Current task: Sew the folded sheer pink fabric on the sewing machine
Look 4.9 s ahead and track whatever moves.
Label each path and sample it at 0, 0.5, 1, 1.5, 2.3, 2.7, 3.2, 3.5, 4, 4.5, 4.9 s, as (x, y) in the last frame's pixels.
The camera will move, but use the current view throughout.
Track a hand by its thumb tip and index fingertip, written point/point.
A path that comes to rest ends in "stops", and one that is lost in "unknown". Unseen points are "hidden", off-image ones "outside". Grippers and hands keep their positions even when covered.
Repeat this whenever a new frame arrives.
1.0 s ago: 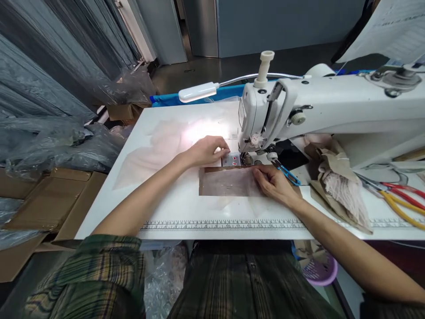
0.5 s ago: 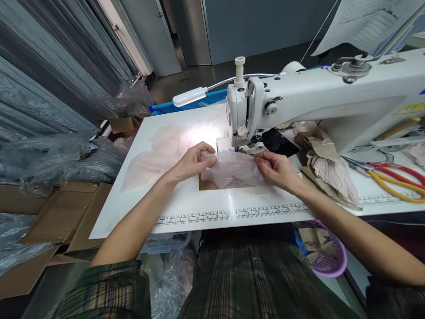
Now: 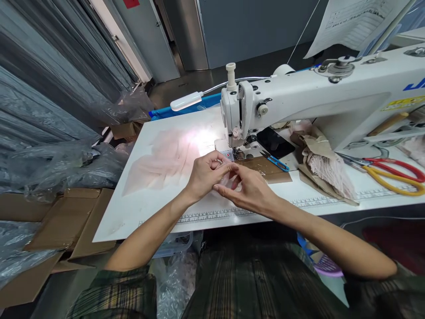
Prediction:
sheer pink fabric piece: (227, 175) (221, 177) (236, 196) (247, 226) (226, 178) (228, 177) (229, 176) (226, 178) (223, 180) (227, 174) (228, 174)
left hand: (239, 164)/(227, 169) (226, 171)/(232, 156) (234, 180)/(234, 182) (250, 216)/(257, 221) (203, 162)/(207, 156) (228, 176)/(233, 167) (228, 167)/(228, 168) (231, 164)/(230, 169) (220, 154)/(217, 160) (227, 199)/(228, 186) (227, 189)/(229, 186)
right hand: (215, 188)/(223, 179) (222, 184)/(225, 190) (234, 181)/(245, 189) (249, 216)/(237, 177) (241, 170)/(236, 163) (245, 163)/(246, 155) (249, 160)/(244, 157) (230, 172)/(232, 172) (228, 173)/(235, 183) (236, 169)/(233, 167) (238, 168)/(231, 164)

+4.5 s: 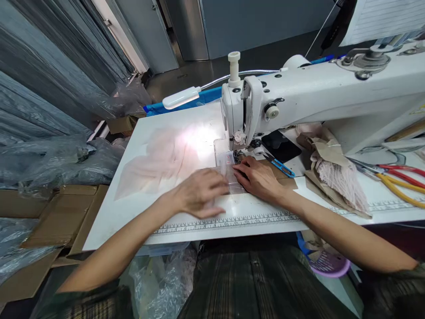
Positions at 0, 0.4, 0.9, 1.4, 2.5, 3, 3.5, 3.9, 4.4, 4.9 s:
left hand: (227, 209)/(228, 194) (227, 196)/(229, 193) (232, 197)/(235, 192) (232, 197)/(233, 192) (236, 199)/(231, 175) (232, 182)/(228, 172) (233, 179)/(231, 165) (230, 176)/(232, 163) stops
right hand: (237, 174)/(234, 170) (240, 173)/(232, 167) (247, 175)/(233, 169) (247, 177)/(234, 169) (246, 184)/(233, 181) (246, 185)/(233, 181) (246, 185)/(233, 181) (246, 183)/(234, 180) (246, 179)/(234, 172) (245, 178)/(234, 170)

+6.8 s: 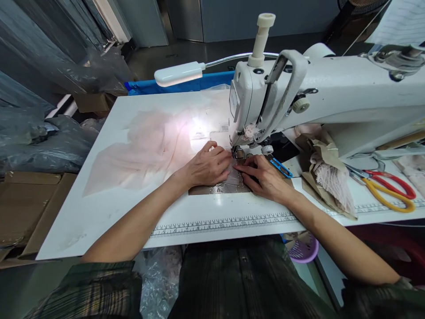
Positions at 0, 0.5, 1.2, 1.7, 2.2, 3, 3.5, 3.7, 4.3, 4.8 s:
sheer pink fabric piece: (232, 173) (232, 174) (233, 171) (234, 169) (231, 168) (233, 169) (232, 170) (232, 170) (231, 169) (230, 164)
left hand: (229, 170)/(230, 164) (230, 173)/(231, 165) (231, 189)/(224, 183) (227, 177)/(225, 180) (222, 180)/(229, 181) (234, 183)/(235, 182) (232, 190)/(236, 183) (232, 185)/(236, 183) (232, 184)/(235, 183) (230, 186)/(234, 180)
right hand: (242, 177)/(232, 169) (243, 175)/(233, 164) (252, 167)/(243, 156) (254, 168)/(245, 165) (247, 185)/(232, 184) (250, 186)/(236, 185) (248, 172)/(236, 167) (249, 171)/(237, 166) (248, 177)/(234, 174) (244, 175)/(234, 169)

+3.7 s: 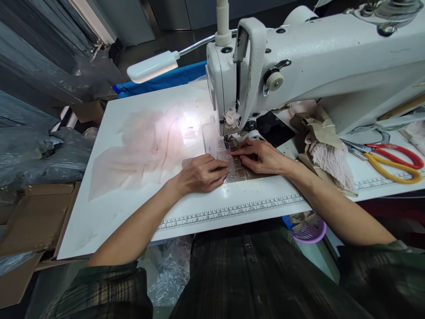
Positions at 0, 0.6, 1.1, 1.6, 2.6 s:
sheer pink fabric piece: (224, 160) (224, 160) (222, 155) (222, 153) (221, 152)
left hand: (226, 176)/(229, 173) (225, 175)/(229, 173) (224, 177)/(228, 170) (224, 174)/(225, 164) (221, 167)/(224, 151)

